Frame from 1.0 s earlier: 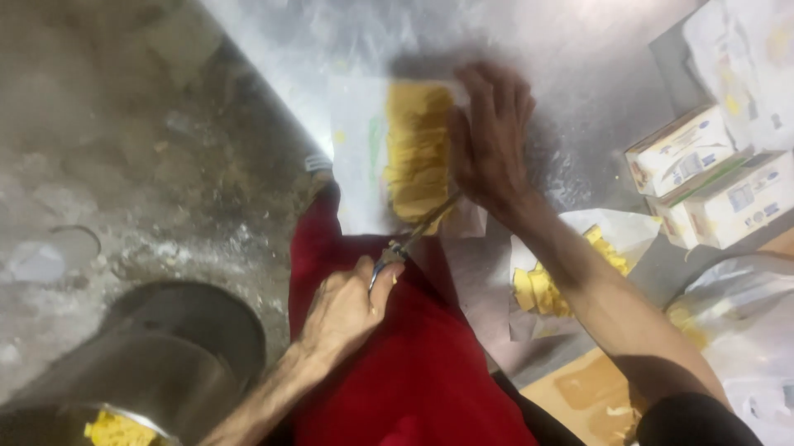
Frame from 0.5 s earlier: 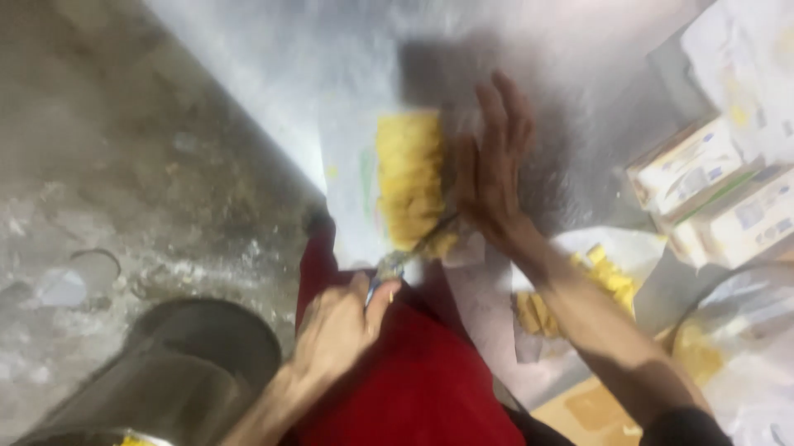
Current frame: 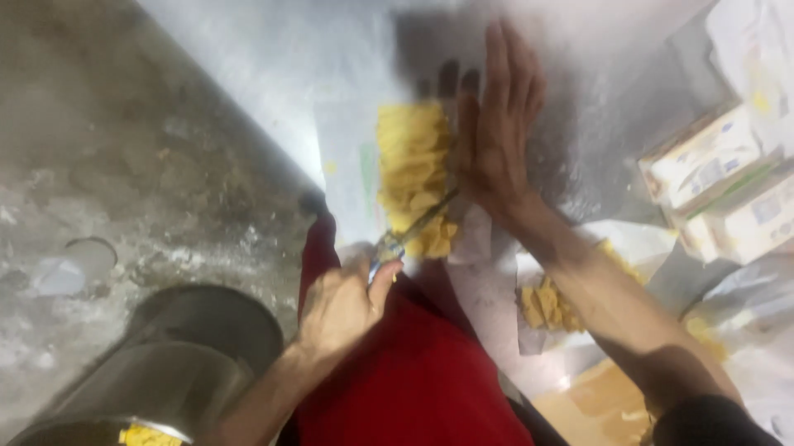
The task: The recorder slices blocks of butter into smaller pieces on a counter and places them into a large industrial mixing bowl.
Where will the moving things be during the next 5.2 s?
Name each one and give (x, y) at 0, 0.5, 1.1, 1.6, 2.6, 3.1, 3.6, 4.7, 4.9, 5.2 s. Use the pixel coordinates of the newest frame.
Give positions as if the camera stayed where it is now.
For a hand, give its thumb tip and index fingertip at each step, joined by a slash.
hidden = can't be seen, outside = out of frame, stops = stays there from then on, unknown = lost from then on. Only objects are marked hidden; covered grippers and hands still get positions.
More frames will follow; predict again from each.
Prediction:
blue-handled knife: (402, 238) (411, 232) (407, 225) (415, 222) (383, 208) (367, 179) (366, 170) (364, 156) (371, 154) (361, 161)
sliced butter block on paper wrapper: (411, 180) (411, 180) (411, 180) (411, 180) (411, 180) (460, 210) (458, 217) (464, 203) (461, 202) (460, 193)
left hand: (393, 256)/(372, 260) (387, 262)/(366, 271) (398, 245)/(368, 245) (398, 251)/(385, 245) (398, 248)/(368, 264) (392, 226)/(362, 220) (376, 213)/(343, 198) (376, 210)/(344, 191) (373, 200)/(331, 189) (366, 202)/(341, 194)
right hand: (472, 85)/(500, 37) (485, 87)/(506, 33) (481, 91)/(503, 45) (501, 88)/(523, 39) (615, 218)/(613, 197) (528, 275)/(510, 271) (514, 257)/(490, 263) (451, 286)/(476, 264) (452, 282)/(466, 271) (430, 273)/(423, 273)

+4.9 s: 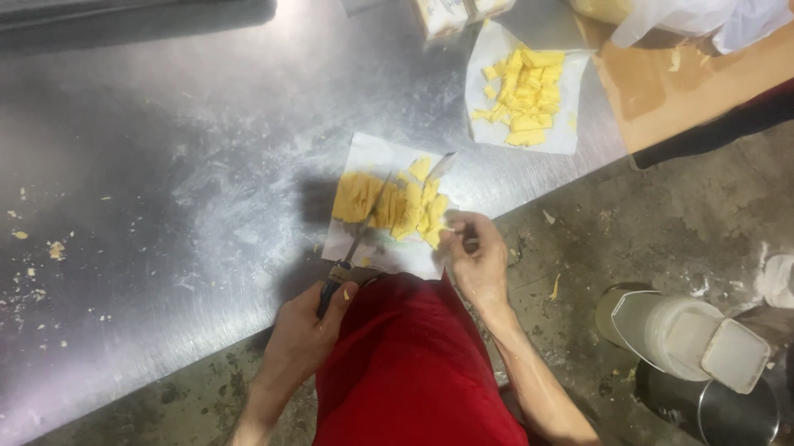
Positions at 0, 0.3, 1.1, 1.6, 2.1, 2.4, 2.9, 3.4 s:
blue-handled knife: (351, 251) (354, 261) (357, 291) (331, 61) (352, 45) stops
sliced butter block on paper wrapper: (390, 206) (389, 199) (388, 186) (391, 206) (361, 218) (357, 207) (339, 195) (304, 171)
left hand: (350, 286)/(337, 311) (350, 292)/(345, 305) (342, 329)/(330, 331) (330, 97)/(317, 86) (348, 100)/(336, 84) (320, 128)/(314, 125) (294, 133)/(314, 122) (284, 112)/(292, 116)
right hand: (449, 235)/(447, 219) (443, 247)/(445, 250) (445, 232)/(431, 228) (446, 247)/(434, 244) (413, 247)/(409, 245) (389, 223)/(391, 219) (338, 184)/(335, 183) (316, 152)/(337, 141)

